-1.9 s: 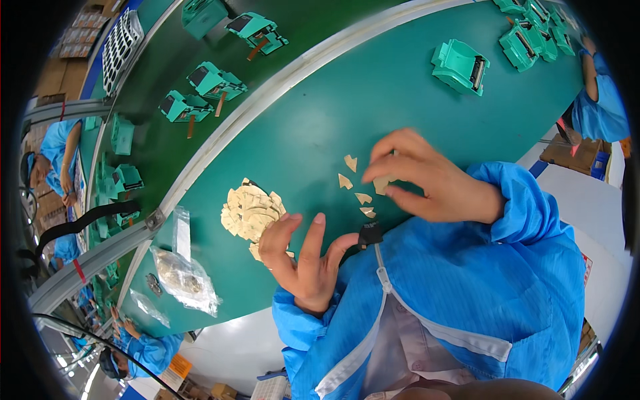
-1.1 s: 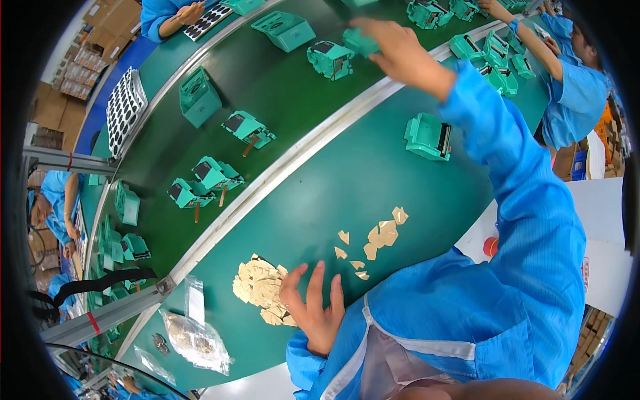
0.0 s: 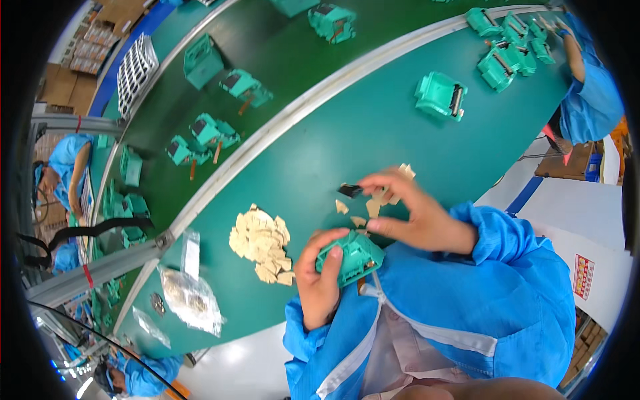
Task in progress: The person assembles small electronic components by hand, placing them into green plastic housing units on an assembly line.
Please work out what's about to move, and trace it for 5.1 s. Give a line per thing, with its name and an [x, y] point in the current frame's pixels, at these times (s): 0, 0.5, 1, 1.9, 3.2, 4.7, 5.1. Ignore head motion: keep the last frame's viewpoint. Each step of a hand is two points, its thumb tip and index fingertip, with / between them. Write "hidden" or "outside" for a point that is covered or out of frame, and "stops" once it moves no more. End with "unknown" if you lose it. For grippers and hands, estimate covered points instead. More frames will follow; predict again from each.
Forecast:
black adhesive patch: [350, 190] [366, 240] [366, 235] [363, 234] [362, 262] stops
left hand: [338, 248]/[342, 232] [357, 255]/[347, 233] [364, 254]/[351, 230] [362, 252]/[350, 231] [349, 265]/[341, 245] [354, 267]/[342, 247] [355, 269]/[343, 248]
right hand: [374, 226]/[362, 186] [377, 247]/[384, 243] [377, 245]/[385, 237] [376, 244]/[384, 232] [362, 256]/[369, 253] [370, 253]/[373, 251] [371, 254]/[375, 250]

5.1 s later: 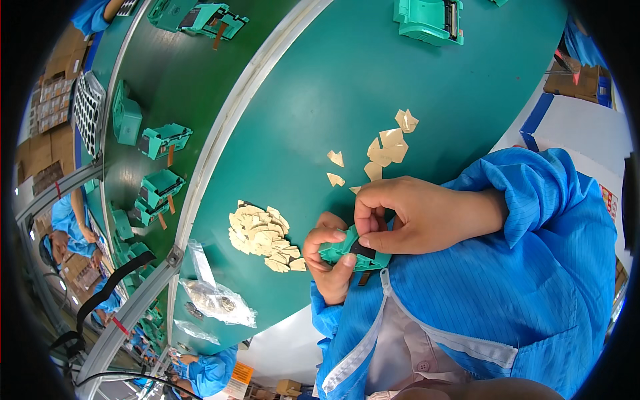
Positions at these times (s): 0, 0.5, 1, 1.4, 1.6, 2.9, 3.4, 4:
green plastic housing with ribbon cable: [356, 250] [354, 249] [355, 247] [353, 232] [354, 229] outside [136, 51] [136, 51]
black adhesive patch: [363, 249] [364, 247] [355, 246] [350, 236] [331, 211] outside [116, 50] [116, 50]
left hand: [353, 258]/[338, 234] [356, 256]/[337, 235] [343, 258]/[330, 233] [346, 249]/[328, 211] [358, 221]/[341, 196] [376, 194]/[327, 163] [342, 217]/[307, 202] [304, 244]/[289, 241]
right hand: [366, 243]/[371, 234] [365, 245]/[369, 232] [357, 224]/[353, 227] [355, 233]/[365, 223] [353, 223]/[356, 207] outside outside [377, 223]/[372, 221]

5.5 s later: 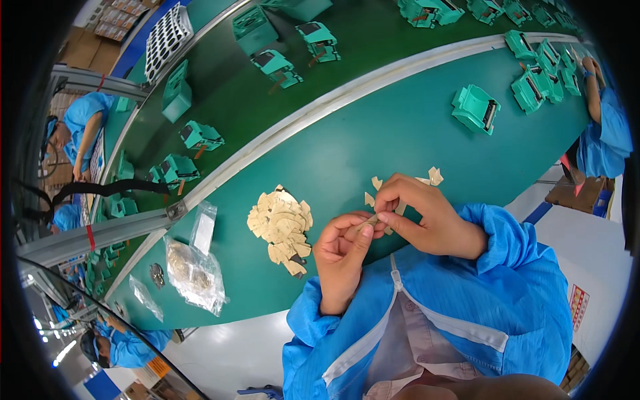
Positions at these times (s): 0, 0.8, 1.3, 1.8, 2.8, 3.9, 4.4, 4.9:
black adhesive patch: [366, 223] [372, 220] [366, 223] [361, 213] [357, 206] [358, 219] [395, 246] hidden
beige backing paper: [367, 222] [372, 220] [366, 224] [365, 217] [359, 208] [401, 192] hidden hidden
left hand: [366, 228]/[364, 216] [371, 232]/[369, 220] [372, 228]/[367, 217] [363, 218]/[356, 208] [351, 212]/[348, 205] [359, 228]/[351, 219] [382, 247]/[362, 221] [370, 223]/[360, 204]
right hand: [382, 222]/[378, 210] [384, 224]/[383, 215] [379, 223]/[380, 213] [395, 204]/[396, 201] [374, 216]/[372, 204] [407, 194]/[408, 186] [402, 246]/[395, 239] [415, 171]/[415, 167]

